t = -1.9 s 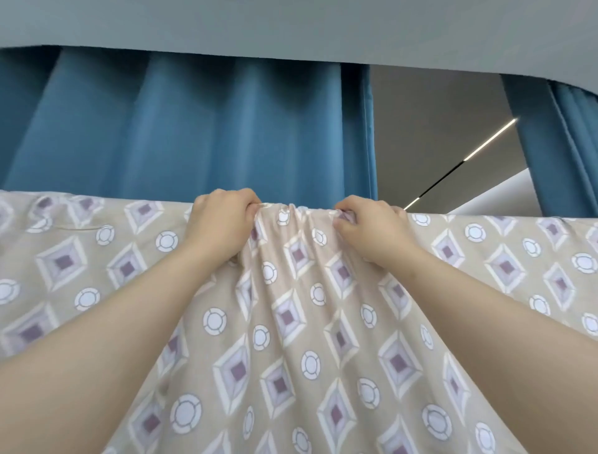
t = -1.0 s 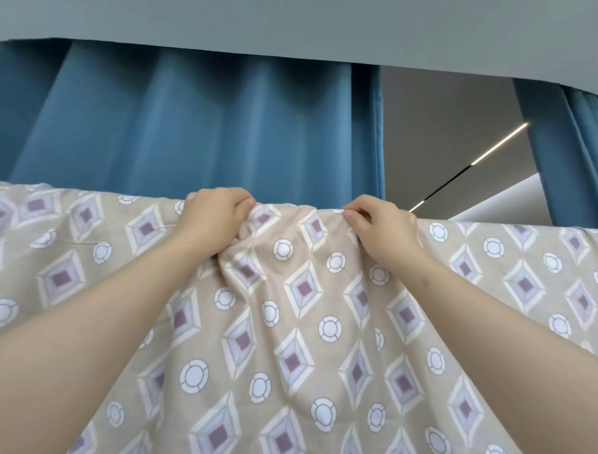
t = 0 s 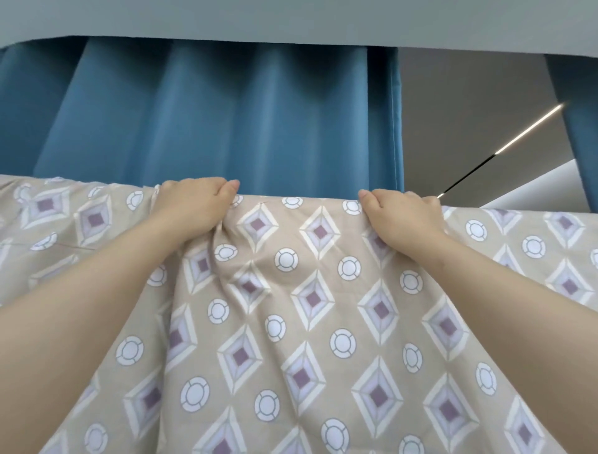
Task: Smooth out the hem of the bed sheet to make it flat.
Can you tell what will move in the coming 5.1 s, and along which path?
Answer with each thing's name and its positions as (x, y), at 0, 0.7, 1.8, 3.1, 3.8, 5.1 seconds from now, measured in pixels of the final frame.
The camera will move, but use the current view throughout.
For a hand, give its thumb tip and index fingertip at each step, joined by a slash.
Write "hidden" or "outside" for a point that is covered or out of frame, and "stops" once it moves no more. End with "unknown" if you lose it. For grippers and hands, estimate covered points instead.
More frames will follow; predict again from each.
beige patterned bed sheet: (304, 323) (232, 307) (166, 309) (68, 289) (64, 291) (18, 287)
left hand: (232, 175)/(223, 198) (208, 164)/(214, 175) (120, 193)/(127, 194) (12, 174)/(15, 179) (37, 164)/(55, 174) outside
right hand: (365, 185)/(372, 217) (270, 175)/(275, 191) (250, 180)/(259, 200) (149, 169)/(157, 186) (143, 174)/(151, 191) (29, 166)/(51, 178)

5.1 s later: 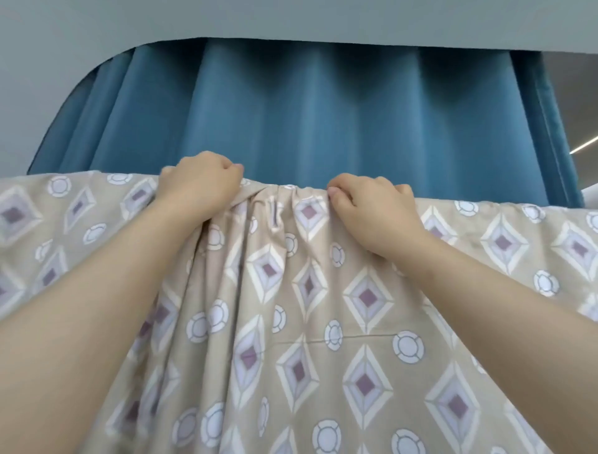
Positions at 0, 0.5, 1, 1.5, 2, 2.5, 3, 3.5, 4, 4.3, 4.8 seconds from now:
beige patterned bed sheet: (304, 318) (257, 317) (262, 320) (271, 331) (248, 320) (227, 312) (214, 319) (245, 320) (232, 312) (208, 314) (192, 317)
left hand: (233, 159)/(233, 179) (194, 159)/(201, 177) (179, 171)/(175, 192) (222, 191)/(221, 201) (203, 157)/(192, 182) (187, 164)/(191, 171) (162, 175)/(172, 175) (175, 201)/(177, 167) (128, 178)/(141, 160) (99, 181)/(114, 178) (100, 174)/(107, 180)
right hand: (336, 178)/(330, 191) (343, 181)/(339, 193) (340, 179)/(342, 194) (344, 191)/(337, 198) (268, 170)/(271, 192) (266, 173)/(260, 183) (255, 186)/(254, 187) (291, 204)/(287, 186) (187, 181)/(192, 178) (188, 183)/(194, 181) (184, 184)/(192, 180)

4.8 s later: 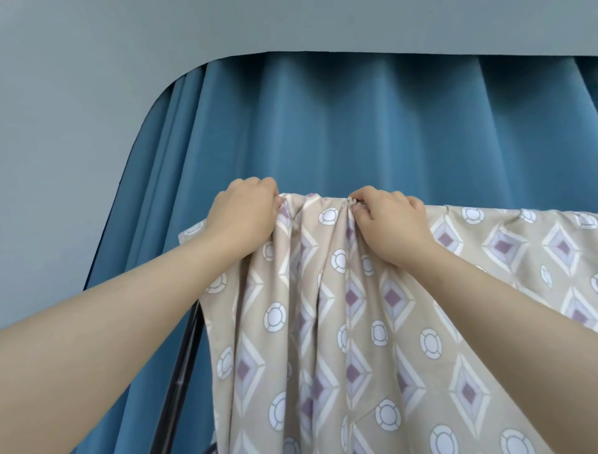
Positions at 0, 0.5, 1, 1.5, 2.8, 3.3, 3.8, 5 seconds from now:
beige patterned bed sheet: (378, 328) (380, 330) (374, 322) (366, 325) (366, 328) (337, 345) (351, 399) (324, 393)
left hand: (275, 191)/(270, 195) (258, 182)/(255, 192) (204, 141)/(222, 143) (246, 184)/(249, 195) (275, 188)/(275, 193) (244, 213)/(250, 199) (166, 414)/(184, 380) outside/(128, 449)
right hand: (358, 198)/(350, 194) (362, 195)/(353, 191) (356, 196)/(352, 193) (360, 196)/(356, 194) (378, 191)/(369, 199) (323, 218)/(318, 208) (216, 451)/(225, 401) (236, 382)/(232, 366)

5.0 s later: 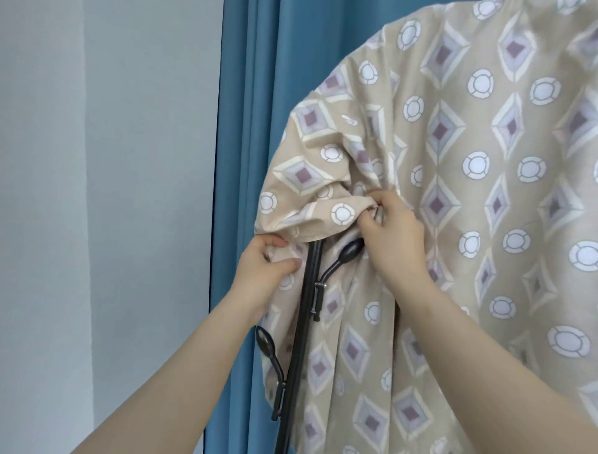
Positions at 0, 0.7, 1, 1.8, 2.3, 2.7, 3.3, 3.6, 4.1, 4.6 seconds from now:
beige patterned bed sheet: (448, 220) (349, 265) (361, 220) (204, 238) (166, 236) (222, 274) (266, 327) (307, 370) (335, 404) (353, 414)
left hand: (299, 259)/(288, 244) (266, 207)/(250, 185) (256, 226)/(239, 212) (115, 194)/(103, 207) (121, 183)/(133, 180) (185, 259)/(187, 239) (202, 307)/(195, 299) (208, 338)/(208, 323) (227, 383)/(222, 351) outside
right hand: (366, 207)/(359, 197) (449, 189)/(426, 182) (288, 259)/(300, 238) (128, 254)/(132, 252) (147, 268)/(153, 252) (195, 318)/(182, 317) outside outside outside outside

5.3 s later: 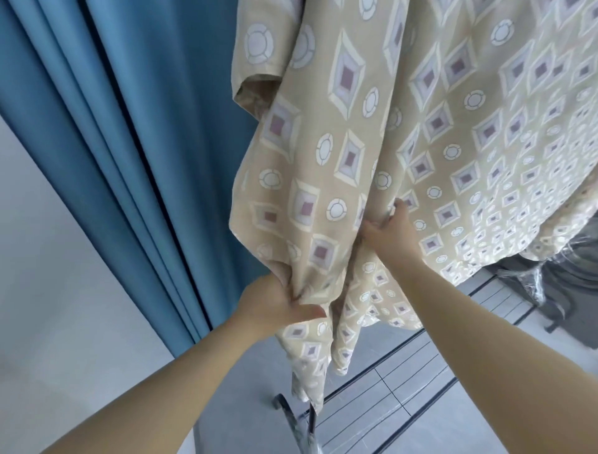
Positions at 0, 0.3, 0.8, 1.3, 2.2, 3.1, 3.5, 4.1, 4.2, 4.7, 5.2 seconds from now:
beige patterned bed sheet: (397, 154) (388, 163) (409, 166) (387, 166) (397, 146) (391, 146) (372, 154) (383, 175) (389, 183) (374, 196) (367, 210)
left hand: (330, 303)/(299, 298) (287, 289)/(271, 289) (282, 292)/(265, 303) (293, 322)/(284, 292) (306, 260)/(307, 267) (297, 245)/(281, 215) unknown
right hand: (362, 217)/(386, 204) (393, 220)/(394, 230) (407, 264)/(410, 276) (395, 277)/(408, 282) (350, 273)/(367, 283) (349, 274)/(353, 270) (357, 284)/(363, 299) (368, 356)/(358, 352) (381, 377)/(370, 373) (346, 378)/(366, 381) (347, 399)/(341, 412)

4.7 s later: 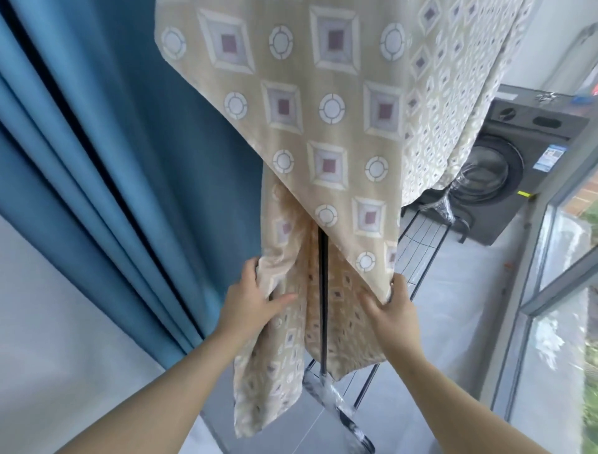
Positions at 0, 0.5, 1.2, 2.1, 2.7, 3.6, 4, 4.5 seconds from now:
beige patterned bed sheet: (336, 145) (331, 160) (336, 167) (337, 138) (310, 158) (352, 161) (352, 161) (360, 205)
left hand: (290, 290)/(265, 264) (261, 293)/(260, 295) (262, 313)/(258, 299) (335, 322)/(341, 321) (359, 272)/(364, 269) (378, 225)/(389, 225) (350, 248)/(356, 260) (331, 247)/(333, 246)
right hand: (358, 287)/(373, 283) (358, 310)/(356, 322) (333, 317)/(341, 307) (367, 317)/(354, 311) (397, 277)/(388, 274) (419, 227)/(414, 228) (385, 237)/(385, 248) (380, 229)/(365, 232)

